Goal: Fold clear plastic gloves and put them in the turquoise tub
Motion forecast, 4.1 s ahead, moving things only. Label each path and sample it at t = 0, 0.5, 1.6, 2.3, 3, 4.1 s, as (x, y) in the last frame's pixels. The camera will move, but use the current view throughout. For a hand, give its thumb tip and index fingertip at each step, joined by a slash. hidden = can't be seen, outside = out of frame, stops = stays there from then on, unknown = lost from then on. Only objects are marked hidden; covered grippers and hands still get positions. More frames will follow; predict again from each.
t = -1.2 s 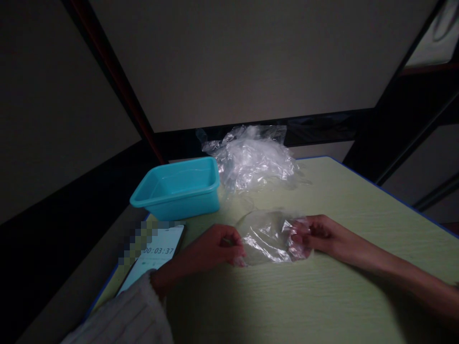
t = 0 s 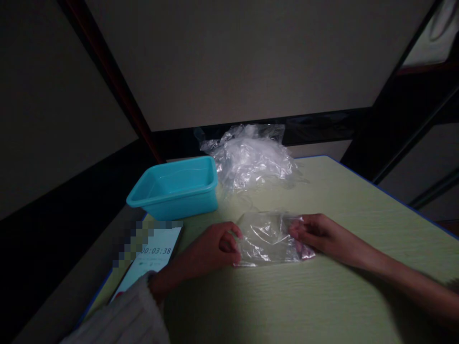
left hand: (243, 262)/(241, 241) (241, 268)/(239, 236) (241, 255)/(243, 227) (246, 267)/(245, 227) (247, 275)/(246, 235) (249, 278)/(252, 235)
right hand: (288, 235)/(299, 245) (288, 237)/(294, 233) (291, 237)/(292, 236) (293, 237)/(291, 236) (295, 237)/(293, 236) (291, 234)/(290, 233)

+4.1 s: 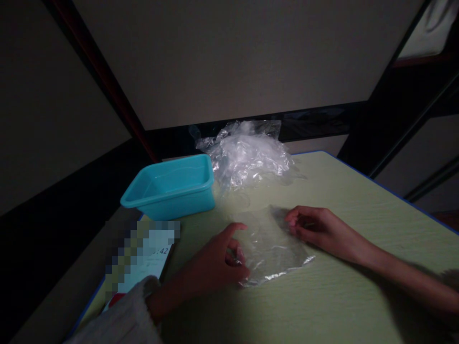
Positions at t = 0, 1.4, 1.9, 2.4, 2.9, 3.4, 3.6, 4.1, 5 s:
left hand: (246, 276)/(249, 232) (253, 279)/(246, 227) (248, 287)/(249, 229) (241, 249)/(240, 225) (234, 246)/(236, 221) (221, 239)/(231, 217) (222, 233)/(230, 213) (224, 228)/(234, 220) (226, 233)/(235, 218)
right hand: (288, 230)/(287, 230) (290, 228)/(287, 227) (290, 227)/(287, 227) (291, 225)/(290, 228) (272, 314)/(256, 290) (270, 319)/(234, 292) (272, 321)/(233, 294) (270, 317)/(231, 287) (271, 317)/(233, 287)

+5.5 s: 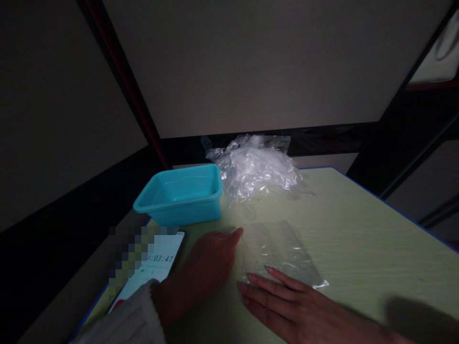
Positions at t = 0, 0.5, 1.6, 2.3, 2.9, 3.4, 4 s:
clear plastic glove: (278, 256) (278, 256) (278, 256) (277, 259) (278, 250) (292, 271) (282, 294)
left hand: (230, 248)/(244, 234) (260, 288)/(265, 249) (270, 337)/(269, 264) (259, 327)/(267, 261) (259, 281)/(270, 261) unknown
right hand: (271, 336)/(237, 304) (273, 283)/(262, 240) (321, 292)/(304, 289) (311, 271)/(306, 282) (312, 240)/(306, 248) (318, 235)/(324, 252) (296, 234)/(305, 249)

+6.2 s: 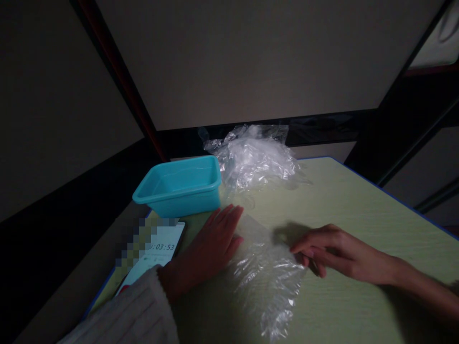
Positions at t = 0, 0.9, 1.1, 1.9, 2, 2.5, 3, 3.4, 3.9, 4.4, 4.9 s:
clear plastic glove: (268, 275) (268, 264) (265, 261) (265, 253) stops
left hand: (237, 238)/(244, 213) (229, 223)/(229, 203) (228, 225)/(231, 206) (232, 224)/(239, 214) (233, 223)/(239, 214) (232, 226)/(239, 218) (235, 231)/(243, 225) (229, 234)/(237, 221) (228, 232)/(232, 209) (230, 231)/(233, 227) (234, 229)/(232, 232)
right hand: (301, 250)/(289, 258) (299, 283)/(275, 220) (294, 284)/(275, 221) (279, 213)/(283, 216) (278, 212)/(283, 215) (274, 211)/(280, 208) (276, 211)/(277, 202) (276, 223)/(272, 202) (274, 219)/(274, 202) (279, 228)/(280, 208) (284, 243)/(275, 208)

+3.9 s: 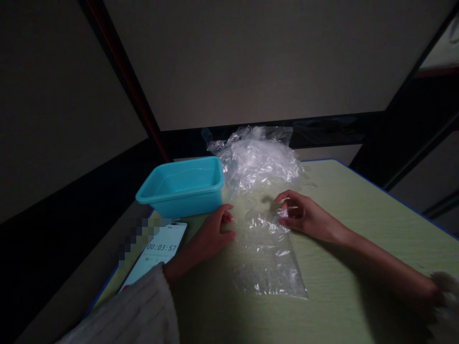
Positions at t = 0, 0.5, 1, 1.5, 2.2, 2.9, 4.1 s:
clear plastic glove: (266, 253) (266, 253) (267, 256) (268, 255) (270, 261) (270, 266) (272, 266)
left hand: (230, 234)/(235, 211) (232, 234)/(236, 229) (236, 232)/(234, 234) (238, 233)/(235, 231) (237, 241)/(236, 241) (227, 248)/(236, 254) (240, 278)/(244, 289)
right hand: (277, 222)/(277, 205) (282, 232)/(283, 211) (287, 248)/(278, 211) (283, 236)/(291, 233) (289, 240)/(296, 239) (296, 253)/(283, 258) (302, 269)/(303, 283)

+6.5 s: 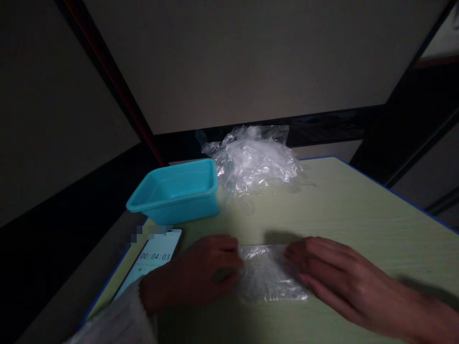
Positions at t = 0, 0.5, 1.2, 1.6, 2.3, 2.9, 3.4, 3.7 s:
clear plastic glove: (270, 273) (272, 275) (277, 259) (284, 246) (279, 244) stops
left hand: (235, 274)/(244, 277) (288, 343)/(274, 260) (299, 321)/(276, 243) (304, 238)/(280, 213) (291, 259)/(274, 224) (278, 256)/(264, 224) (270, 255)/(253, 222) (281, 255)/(270, 220)
right hand: (305, 276)/(285, 268) (285, 317)/(273, 252) (288, 299)/(268, 237) (301, 272)/(281, 219) (290, 281)/(281, 228) (301, 279)/(287, 226) (314, 286)/(292, 223) (289, 273)/(282, 217)

